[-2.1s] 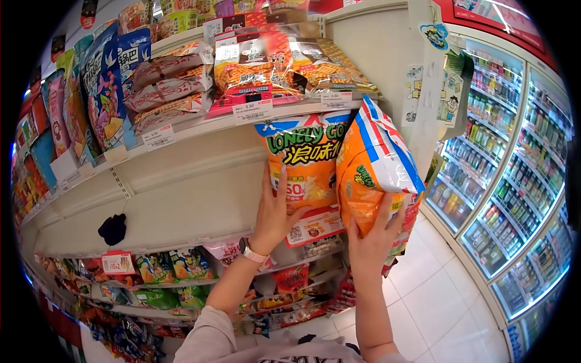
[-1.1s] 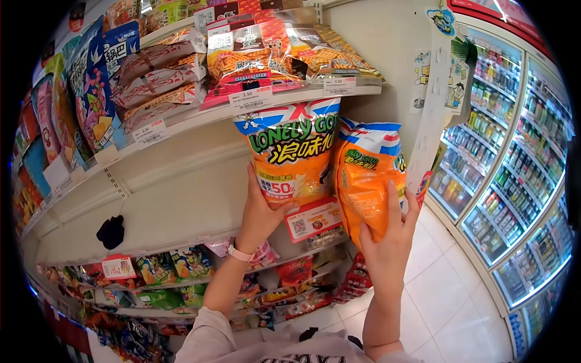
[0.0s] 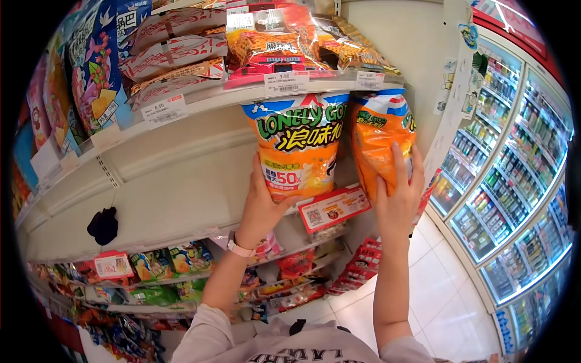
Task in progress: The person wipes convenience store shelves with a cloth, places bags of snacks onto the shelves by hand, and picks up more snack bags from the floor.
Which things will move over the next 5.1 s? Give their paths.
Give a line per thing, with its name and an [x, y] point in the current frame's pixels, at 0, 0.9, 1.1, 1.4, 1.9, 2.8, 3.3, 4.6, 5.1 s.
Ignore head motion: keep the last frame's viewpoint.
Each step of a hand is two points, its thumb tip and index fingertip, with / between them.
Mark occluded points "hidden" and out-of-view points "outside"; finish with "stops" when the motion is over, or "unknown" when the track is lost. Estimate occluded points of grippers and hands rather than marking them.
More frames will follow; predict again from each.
orange Lonely God snack bag: [382, 141] [372, 129] [371, 129] [380, 125] [381, 149] stops
orange Lonely God snack bag: [298, 147] [301, 144] [306, 144] [323, 140] [329, 143] [333, 148] stops
left hand: [297, 198]/[257, 155] [305, 197]/[264, 154] [311, 197]/[270, 152] [325, 191]/[290, 147] [337, 179]/[293, 143] outside outside [105, 362]/[106, 360] [93, 341]/[94, 344]
right hand: [386, 178]/[398, 144] [367, 152]/[389, 129] [366, 148]/[387, 127] [377, 149]/[395, 131] [359, 203]/[376, 179] [245, 354]/outside outside [133, 343]/[138, 346] [126, 339]/[129, 339]

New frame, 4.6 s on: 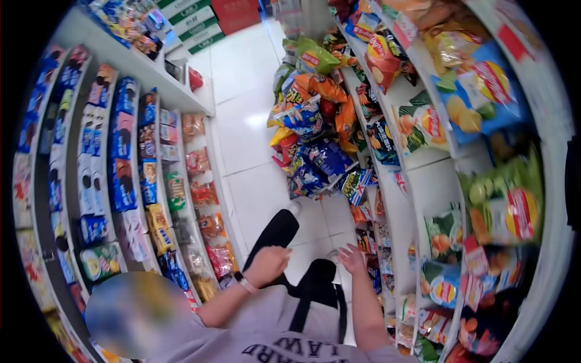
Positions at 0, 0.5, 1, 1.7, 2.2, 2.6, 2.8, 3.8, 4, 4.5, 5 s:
blue Lonely God snack bag: [300, 118] [306, 107] [286, 108] [314, 234] outside hidden hidden hidden hidden hidden hidden
blue Lonely God snack bag: [329, 159] [336, 153] [333, 147] [349, 288] outside outside outside outside outside outside outside
blue Lonely God snack bag: [309, 180] [310, 176] [311, 188] [345, 311] outside outside outside outside outside outside outside
left hand: [288, 260]/[290, 253] [283, 111]/[278, 112] [266, 115]/[260, 125] [290, 255]/[284, 252] outside unknown
right hand: [351, 245]/[346, 244] [333, 176]/[335, 178] [332, 179]/[334, 180] [358, 320]/[358, 321] outside outside outside outside outside outside outside

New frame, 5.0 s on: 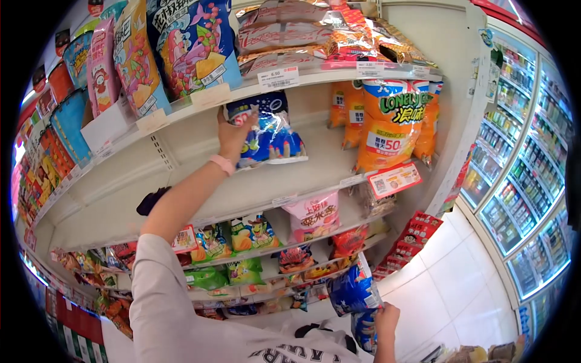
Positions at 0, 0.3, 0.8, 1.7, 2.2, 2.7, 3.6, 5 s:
blue Lonely God snack bag: [265, 132] [298, 115] [307, 111] [303, 111] [303, 111] [303, 111] hidden hidden
blue Lonely God snack bag: [353, 287] [368, 288] [378, 285] [337, 290] [329, 265] [301, 229] [299, 126] [309, 118]
blue Lonely God snack bag: [365, 330] [375, 328] [382, 329] [385, 313] [382, 300] [380, 302] [391, 308] [384, 309]
left hand: [257, 116]/[230, 103] [292, 106]/[259, 97] [305, 106]/[271, 92] [310, 312]/[310, 265] [307, 283]/[296, 251] [256, 250]/[235, 220] [278, 131]/[300, 135] [306, 156]/[309, 124]
right hand: [382, 308]/[381, 309] [393, 310]/[392, 311] [401, 309]/[400, 310] [388, 290]/[381, 285] [393, 282]/[395, 276] [396, 284]/[396, 279] [405, 294]/[406, 292] [404, 298]/[401, 297]

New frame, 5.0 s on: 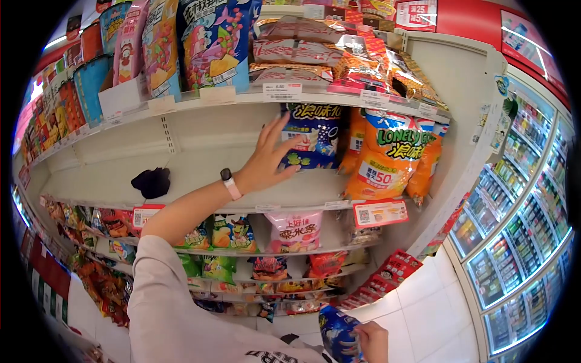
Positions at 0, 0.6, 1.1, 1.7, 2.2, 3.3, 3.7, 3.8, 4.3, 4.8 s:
blue Lonely God snack bag: [340, 336] [309, 317] [297, 314] [338, 300] [337, 295] [293, 159] [306, 148] [310, 149] [313, 151] [322, 150]
left hand: [296, 171]/[304, 141] [279, 273]/[304, 287] unknown
right hand: [363, 331]/[360, 328] [390, 311]/[383, 307] [370, 310]/[348, 309] [390, 302]/[407, 271] [363, 290]/[377, 260] [318, 256]/[317, 241] [316, 265]/[320, 253] [314, 258]/[316, 247] [349, 239]/[357, 223] [374, 156]/[400, 134]

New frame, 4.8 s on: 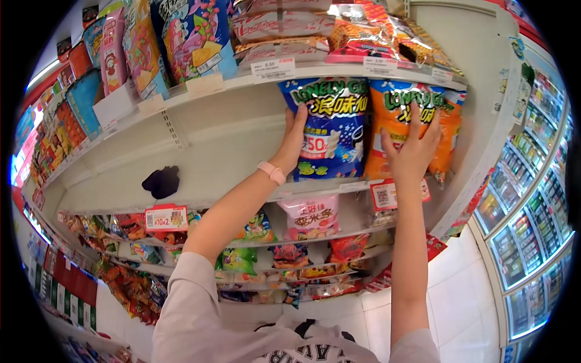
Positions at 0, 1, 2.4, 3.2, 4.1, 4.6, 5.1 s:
blue Lonely God snack bag: [330, 129] [210, 191] hidden hidden hidden hidden hidden
blue Lonely God snack bag: hidden hidden [157, 290] [157, 290] [152, 290] [121, 308] [125, 320]
right hand: [388, 131]/[414, 104] outside [112, 289]/[111, 287] [145, 295]/[149, 295] [155, 292]/[157, 291] [127, 308]/[126, 307] [147, 298]/[147, 295]

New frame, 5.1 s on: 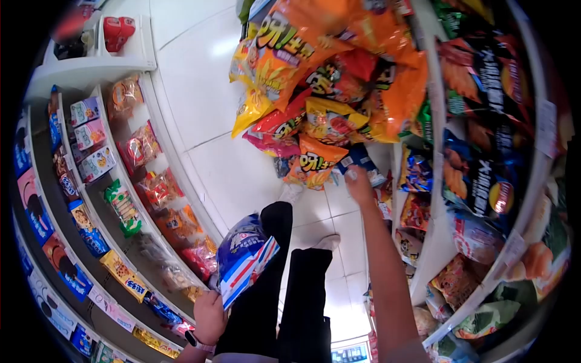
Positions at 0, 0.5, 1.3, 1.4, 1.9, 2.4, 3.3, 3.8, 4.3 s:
blue Lonely God snack bag: [245, 257] [218, 229] [203, 271] [200, 264] [241, 296] [237, 294] [245, 292] [252, 293] [252, 293]
orange potato stick snack bag: [315, 162] [311, 168] [255, 253] [256, 252] [234, 249] [233, 253] [237, 255] [236, 256] [231, 255]
orange potato stick snack bag: [350, 18] [350, 18] [350, 18] [350, 18] [344, 6] [396, 30] [353, 65] [387, 210] [380, 199]
orange potato stick snack bag: [281, 50] [281, 50] [281, 50] [281, 50] [281, 50] [281, 50] [319, 169] [351, 174] [348, 160]
left hand: [227, 305]/[224, 300] [206, 277]/[203, 262] [224, 306]/[225, 298] [220, 307]/[222, 300] [223, 314]/[226, 308] [224, 315]/[226, 308] [231, 317]/[233, 307] stops
right hand: [342, 177]/[348, 168] [324, 168]/[332, 162] [270, 291]/[260, 287] [260, 290]/[251, 285] [332, 23]/outside [485, 9]/outside [409, 98]/[403, 97] [379, 129]/[391, 140] [373, 117]/[390, 138]

